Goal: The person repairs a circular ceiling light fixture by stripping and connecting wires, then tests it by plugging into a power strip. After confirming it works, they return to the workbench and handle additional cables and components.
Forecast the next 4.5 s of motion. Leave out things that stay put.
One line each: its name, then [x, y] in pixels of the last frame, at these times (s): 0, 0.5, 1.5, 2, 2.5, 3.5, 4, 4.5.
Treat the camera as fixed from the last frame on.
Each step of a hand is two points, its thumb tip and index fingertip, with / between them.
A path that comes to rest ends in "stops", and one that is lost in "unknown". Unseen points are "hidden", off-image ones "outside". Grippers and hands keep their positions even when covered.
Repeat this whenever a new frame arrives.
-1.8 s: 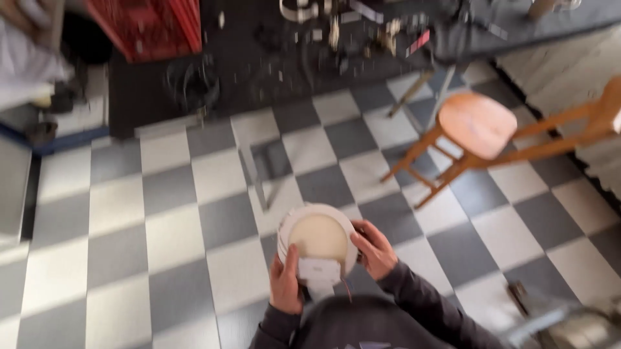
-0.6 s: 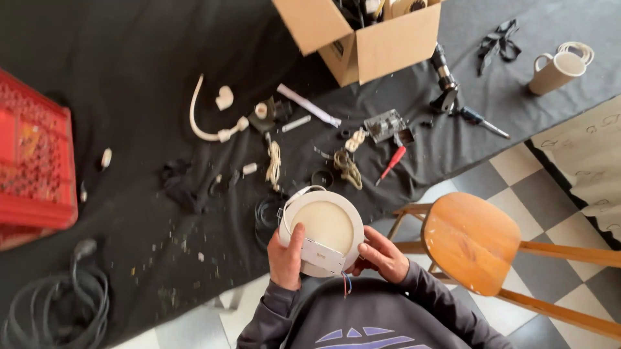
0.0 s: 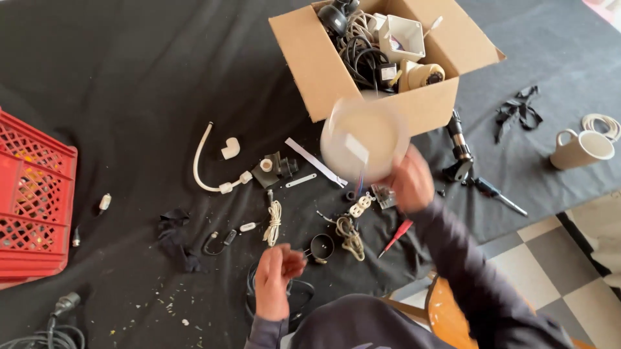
round white ceiling light fixture: [365, 140] [355, 27] [360, 42] stops
curved white hose with fittings: [199, 182] [199, 182] [199, 182] [200, 175] [196, 199] [184, 227] [181, 227] [189, 235]
short adapter cables with black and white ends: [229, 237] [229, 237] [229, 237] [229, 237] [229, 237] [229, 237] [229, 237] [238, 227]
left hand: [275, 250]/[289, 245] [286, 280]/[291, 277] [279, 247]/[280, 246] [232, 197]/[223, 177] [224, 204]/[221, 201] [223, 237]/[213, 225] [223, 237]/[213, 224] [239, 238]/[228, 232]
right hand: [389, 155]/[381, 144] [374, 36]/[375, 36] unknown

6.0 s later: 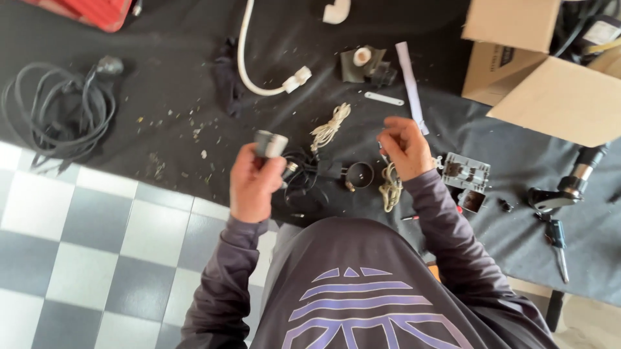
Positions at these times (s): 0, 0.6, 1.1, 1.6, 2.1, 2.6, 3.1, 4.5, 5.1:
short adapter cables with black and white ends: [271, 147] [199, 199] [192, 205] [244, 178] [373, 153] [292, 152] [262, 194] stops
black power adapter with thin cable: [307, 174] [307, 174] [293, 172] [402, 148] [407, 166] [449, 159] [394, 152] [339, 159] [361, 181]
left hand: [281, 158]/[275, 150] [223, 193]/[231, 198] [223, 197]/[230, 199] [255, 178]/[255, 184] [357, 164]/[349, 156] [288, 154]/[282, 147] [333, 167]/[326, 148] [337, 188]/[337, 164] [348, 200]/[363, 170]
right hand: [383, 139]/[386, 124] [308, 182]/[304, 177] [287, 173]/[295, 168] [428, 141]/[418, 137] [441, 163]/[430, 157] [475, 164]/[463, 155] [424, 146]/[411, 138] [483, 153]/[474, 147] [379, 192]/[391, 141]

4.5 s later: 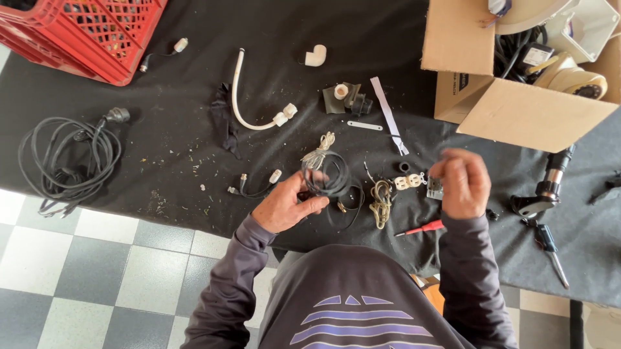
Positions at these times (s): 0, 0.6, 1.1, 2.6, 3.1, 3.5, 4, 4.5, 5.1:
black power adapter with thin cable: [326, 175] [348, 194] [351, 186] [341, 189] [344, 198] [345, 209] [332, 196] [346, 209] [325, 174]
left hand: [327, 202]/[325, 181] [339, 213]/[349, 184] [333, 189]/[314, 160] [343, 207]/[336, 172] [347, 215]/[327, 210] [352, 221]/[335, 211] [321, 173]/[319, 170] [344, 188]/[343, 193] [292, 152]/[296, 152]
right hand: [455, 159]/[446, 155] [367, 204]/[372, 157] [375, 174]/[371, 173] [366, 194]/[355, 188] [357, 194]/[354, 168] [357, 200]/[341, 188] [366, 236]/[356, 220] [354, 198]/[351, 192] [365, 172]/[375, 173]

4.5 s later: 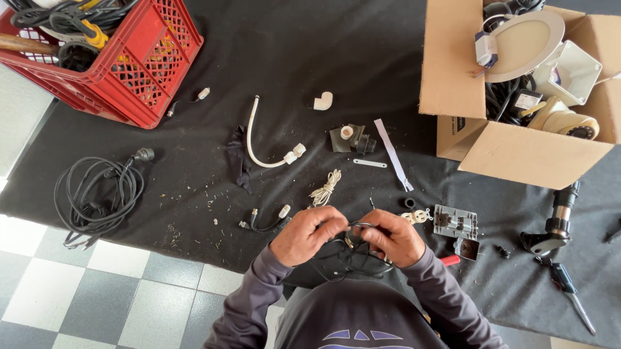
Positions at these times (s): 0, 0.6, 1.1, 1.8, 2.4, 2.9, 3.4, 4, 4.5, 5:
black power adapter with thin cable: [351, 244] [331, 210] [319, 225] [345, 229] [332, 233] [337, 283] [303, 324] [254, 341] outside outside
left hand: [348, 223]/[348, 228] [301, 189]/[304, 189] [277, 183]/[285, 187] [335, 191]/[335, 190] [308, 202]/[315, 210] [300, 276]/[290, 278] [233, 334]/[247, 325] outside outside outside
right hand: [359, 234]/[357, 227] [370, 209]/[379, 209] [405, 200]/[389, 190] [327, 256]/[343, 207] [394, 233]/[393, 217] [411, 234]/[393, 237] [307, 286]/[303, 304] [266, 301]/[260, 310] [270, 313]/[271, 329] [299, 296]/[293, 315]

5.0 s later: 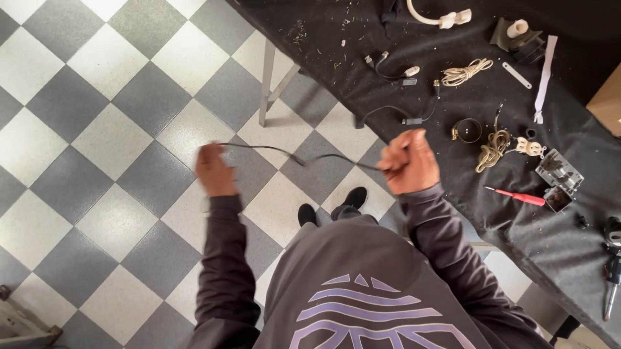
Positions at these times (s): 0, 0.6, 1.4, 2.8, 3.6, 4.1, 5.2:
black power adapter with thin cable: [309, 161] [340, 189] [360, 196] [425, 176] [426, 172] [419, 174] [326, 152]
bundled tan cable: [493, 150] [493, 150] [493, 150] outside outside stops
cream duplex electrical outlet: [529, 147] [529, 147] [529, 147] [529, 147] [529, 147] [514, 148] [327, 53]
left hand: [212, 146]/[221, 150] [323, 194]/[324, 176] [361, 203]/[359, 206] [425, 171]/[419, 177] [427, 175]/[421, 182] [418, 179]/[411, 186] [325, 154]/[328, 164]
right hand: [424, 130]/[404, 145] [361, 161]/[347, 156] [444, 148]/[456, 132] outside/[601, 138] outside [505, 161]/[515, 144] [333, 66]/[331, 51]

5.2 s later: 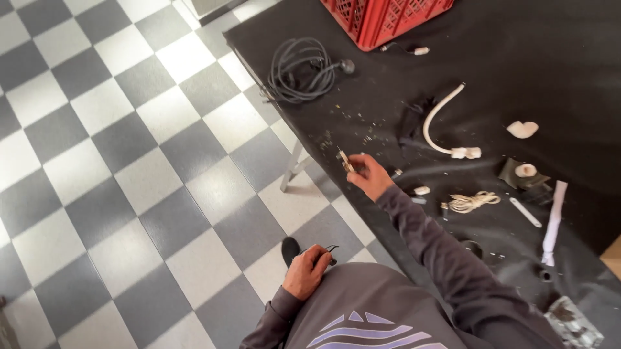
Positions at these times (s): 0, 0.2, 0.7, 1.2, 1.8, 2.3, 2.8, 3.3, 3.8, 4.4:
black power adapter with thin cable: [329, 252] [297, 235] [255, 206] [299, 205] [421, 246] outside [541, 333] [487, 316] [469, 284] [489, 284]
cream duplex electrical outlet: [346, 162] [328, 127] [322, 108] stops
left hand: [327, 255]/[329, 263] [297, 239]/[298, 247] [263, 219]/[264, 226] [296, 201]/[296, 208] [332, 226]/[331, 233] [333, 263]/[330, 268] outside [485, 322]/[496, 334] [464, 315]/[472, 315] [466, 294]/[475, 306]
right hand: [350, 174]/[351, 159] [331, 140]/[335, 133] [322, 128]/[326, 117] [313, 214]/[310, 219] [576, 304]/[553, 299] outside outside [504, 317]/[480, 300] [495, 314]/[488, 309] [478, 348]/[470, 339]

